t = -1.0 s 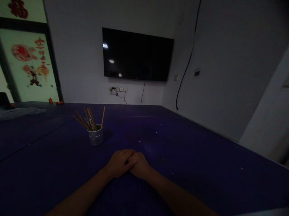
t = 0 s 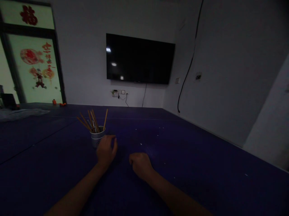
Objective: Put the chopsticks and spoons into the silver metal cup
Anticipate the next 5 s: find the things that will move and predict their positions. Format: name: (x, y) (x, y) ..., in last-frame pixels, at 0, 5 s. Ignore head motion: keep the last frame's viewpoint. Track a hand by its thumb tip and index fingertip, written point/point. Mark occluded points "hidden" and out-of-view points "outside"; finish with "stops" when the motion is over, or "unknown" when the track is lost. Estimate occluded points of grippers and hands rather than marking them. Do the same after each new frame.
left hand: (116, 140)/(114, 137) (95, 117)/(94, 117)
right hand: (134, 162)/(130, 165) (122, 149)/(125, 157)

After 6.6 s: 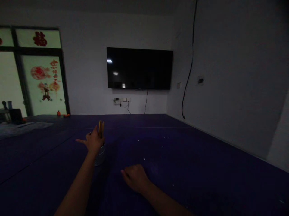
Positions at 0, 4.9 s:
bunch of wooden chopsticks: (101, 133) (71, 174)

